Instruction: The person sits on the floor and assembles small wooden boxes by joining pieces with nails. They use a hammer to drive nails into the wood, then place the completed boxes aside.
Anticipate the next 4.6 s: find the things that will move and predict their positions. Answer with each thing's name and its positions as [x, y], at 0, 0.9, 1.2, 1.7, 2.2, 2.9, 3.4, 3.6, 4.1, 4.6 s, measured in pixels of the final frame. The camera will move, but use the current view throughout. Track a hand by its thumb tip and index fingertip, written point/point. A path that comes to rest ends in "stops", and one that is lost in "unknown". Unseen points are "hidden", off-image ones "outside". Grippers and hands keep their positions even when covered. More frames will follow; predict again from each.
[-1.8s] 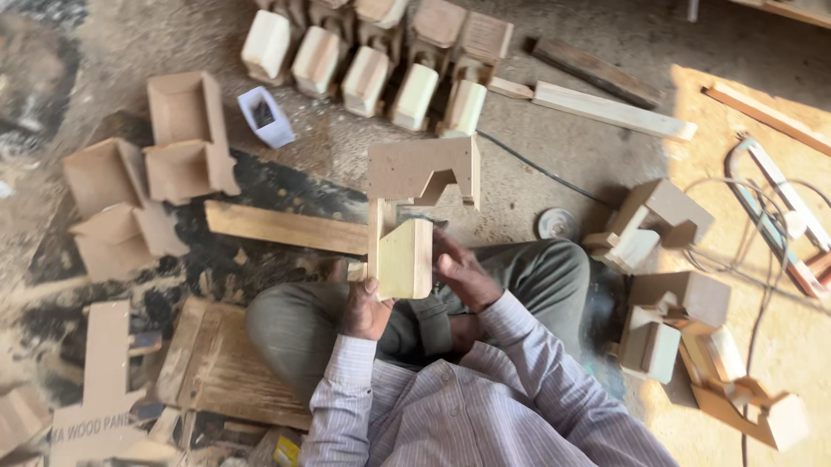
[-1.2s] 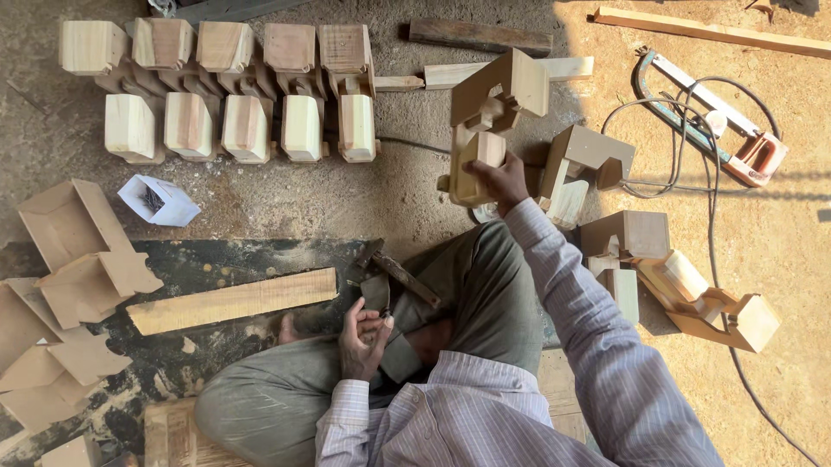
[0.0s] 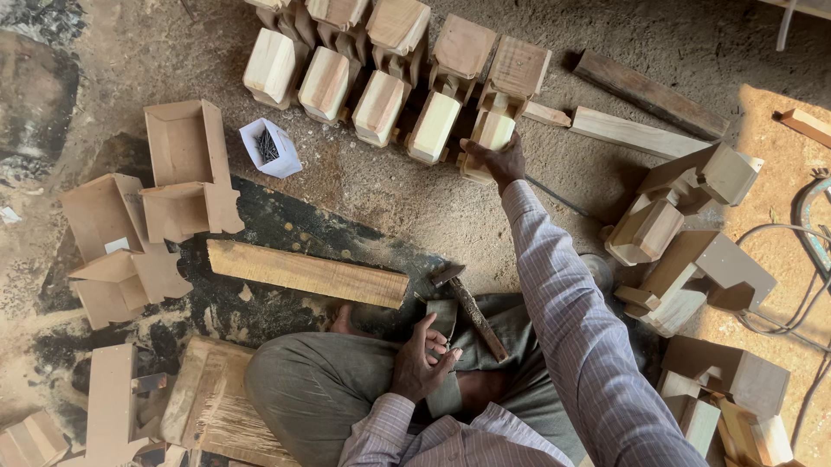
wooden box assembly: [503, 110] [476, 266] [380, 337] [346, 401] [430, 355] [417, 363] [407, 347] [396, 333] [361, 232] [372, 231]
hammer: [470, 309] [470, 309] [470, 309] [470, 309] hidden hidden hidden hidden [465, 294] [465, 292]
left hand: [459, 354]/[433, 314] [405, 315]/[420, 287] [364, 335]/[396, 292] [343, 372]/[396, 331] [376, 349]/[413, 323] [369, 358]/[404, 331] [371, 359]/[397, 320] [380, 373]/[378, 312] [364, 261]/[349, 215] [384, 259]/[363, 218]
right hand: [462, 142]/[497, 127] [468, 335]/[479, 278] [408, 420]/[438, 346] outside/[422, 427] [426, 466]/[456, 394] [412, 458]/[449, 396] [415, 452]/[441, 382] [418, 416]/[427, 344] [471, 321]/[486, 291] [468, 316]/[482, 298]

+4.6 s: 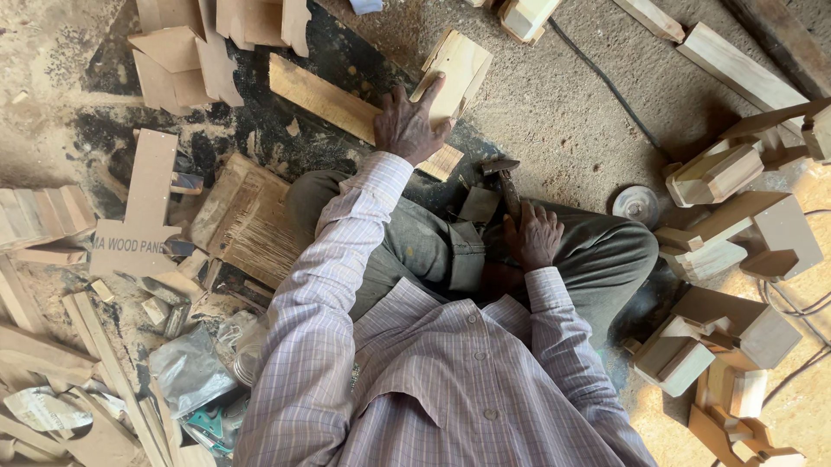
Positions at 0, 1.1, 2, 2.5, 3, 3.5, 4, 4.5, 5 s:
hammer: [508, 192] [534, 178] [528, 189] [524, 194] [522, 194] [522, 196] [521, 194] [519, 193] [528, 189]
clear plastic jar with yellow label: [249, 348] [296, 317] [293, 320] [284, 328] [274, 326] [270, 325] [274, 328] [273, 330] [254, 341]
left hand: [446, 125]/[439, 74] [304, 343]/[301, 341] [294, 335]/[290, 330] [290, 348]/[279, 342] [277, 349]/[270, 338] [254, 333]/[270, 316] [265, 358]/[267, 354] [264, 365]/[270, 358] [313, 264]/[316, 257]
right hand: [504, 216]/[523, 203] [522, 205]/[536, 198] [513, 212]/[528, 202] [507, 217]/[525, 205] [505, 219]/[522, 209] [504, 221]/[521, 212] [505, 219]/[523, 209] [505, 220]/[523, 209] [516, 215]/[534, 207]

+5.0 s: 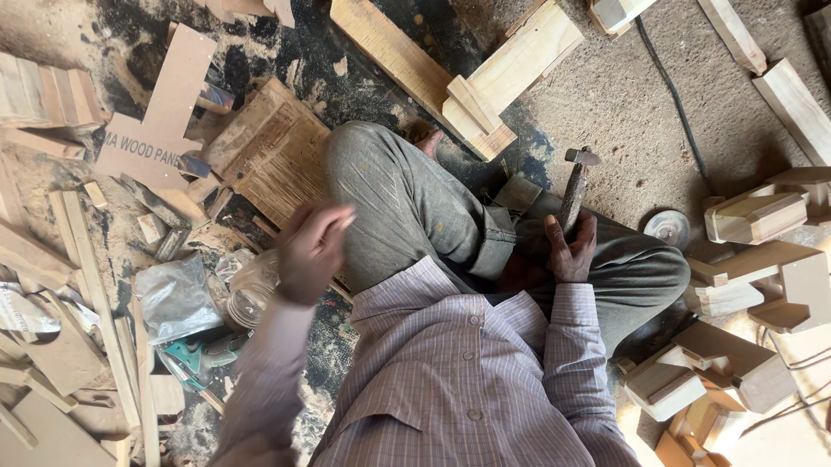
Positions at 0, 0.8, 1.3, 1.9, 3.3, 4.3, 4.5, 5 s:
hammer: [573, 195] [556, 192] [516, 151] [499, 139] [500, 140] [496, 139] [534, 146] [499, 139]
left hand: [340, 221]/[346, 214] [455, 118]/[456, 117] [463, 120]/[459, 119] [470, 121]/[453, 98] [488, 141]/[458, 113] stops
right hand: [549, 218]/[568, 215] [545, 228]/[567, 198] [519, 189]/[537, 148] [506, 183]/[511, 145] [520, 182]/[526, 144] [521, 178]/[530, 139] [529, 173]/[544, 137] [519, 178]/[523, 139]

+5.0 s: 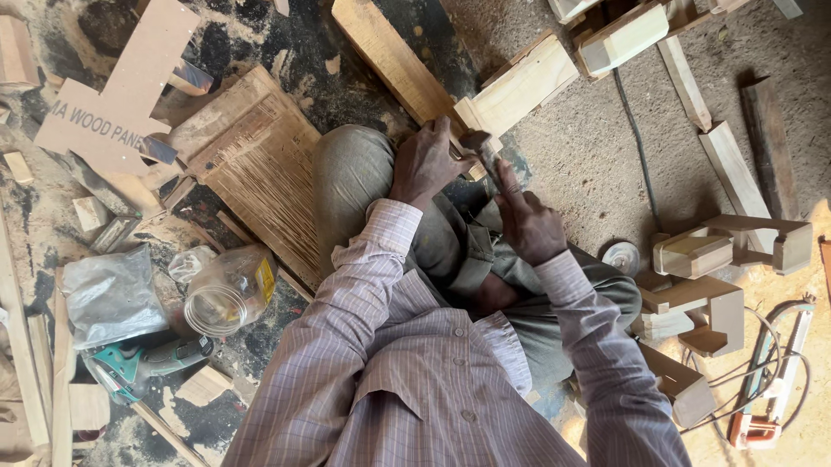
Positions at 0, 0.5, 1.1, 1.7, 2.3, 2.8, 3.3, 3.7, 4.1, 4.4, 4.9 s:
hammer: [490, 161] [532, 175] [497, 158] [500, 163] [550, 225] [551, 228] [551, 227] [552, 224] stops
left hand: [476, 160]/[444, 126] [477, 161]/[444, 127] [478, 158]/[445, 127] [477, 159]/[446, 127] outside unknown
right hand: [505, 200]/[512, 164] [518, 207]/[544, 179] [508, 202]/[519, 170] [507, 205]/[524, 165] [541, 250]/[563, 231] stops

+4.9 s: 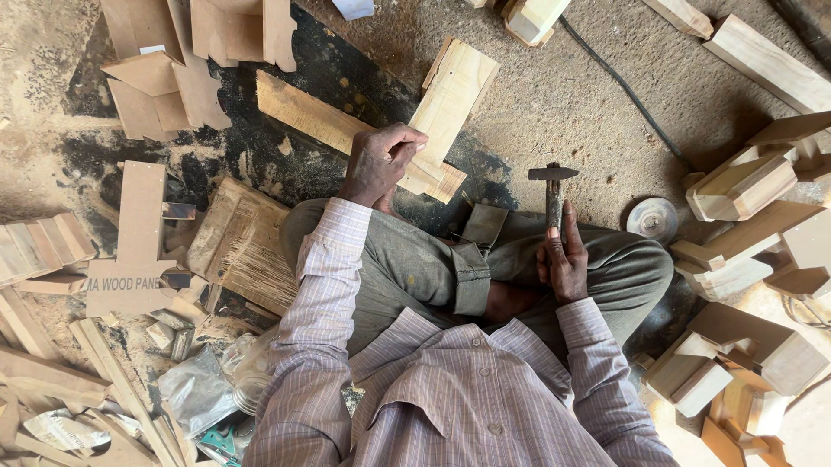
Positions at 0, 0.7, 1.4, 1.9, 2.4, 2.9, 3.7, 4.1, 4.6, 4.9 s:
hammer: [553, 202] [478, 161] [478, 149] [467, 145] [475, 155] [478, 142] [465, 148] [467, 144] [577, 131] [512, 135]
left hand: [420, 143]/[421, 139] [425, 140]/[415, 116] [430, 142]/[416, 112] [433, 144]/[417, 103] [429, 151]/[412, 92] [446, 188]/[419, 118] [452, 189]/[423, 116] [452, 187]/[424, 115] stops
right hand: [551, 232]/[567, 204] [492, 202]/[506, 159] [482, 202]/[480, 157] [485, 196]/[486, 152] [493, 204]/[505, 157] [505, 193]/[517, 147] [507, 199]/[508, 155] [507, 197]/[510, 154] [535, 190]/[550, 147] [530, 200]/[544, 159]

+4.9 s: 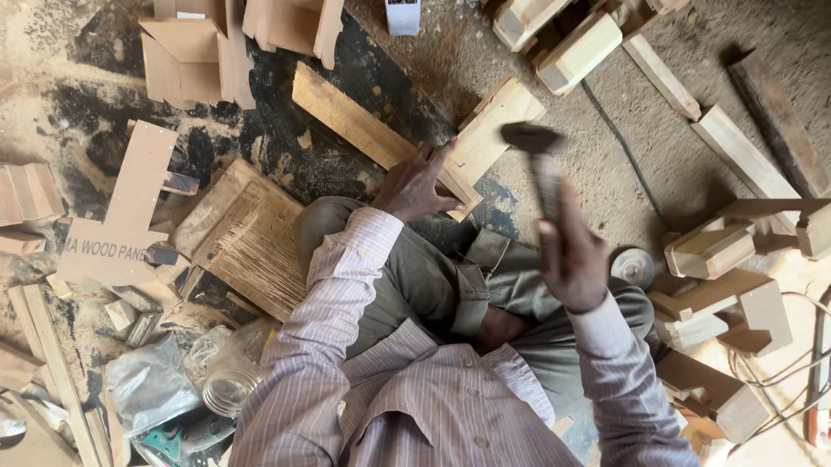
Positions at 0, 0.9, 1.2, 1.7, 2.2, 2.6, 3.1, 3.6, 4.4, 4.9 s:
wooden box assembly: [488, 136] [488, 136] [488, 136] [488, 136] [488, 136] [488, 136] [488, 136] [488, 136] [564, 169] [724, 195]
hammer: [543, 171] [640, 198] [603, 177] [492, 179] [510, 173] [546, 178] [487, 186] [525, 180] [524, 255] [522, 266]
left hand: [461, 208]/[451, 136] [461, 209]/[451, 137] [462, 211]/[453, 141] [465, 210]/[456, 138] [468, 209]/[460, 137] [468, 209]/[462, 137] [466, 212]/[462, 139] [469, 209]/[463, 138] [468, 203]/[464, 162] [591, 193]/[597, 202]
right hand: [548, 233]/[570, 198] [556, 227]/[591, 199] [557, 231]/[590, 200] [526, 231]/[532, 194] [530, 225]/[547, 191] [532, 233]/[548, 199] [517, 223]/[527, 189] [518, 226]/[531, 189] [527, 246]/[560, 213] [624, 223]/[675, 189]

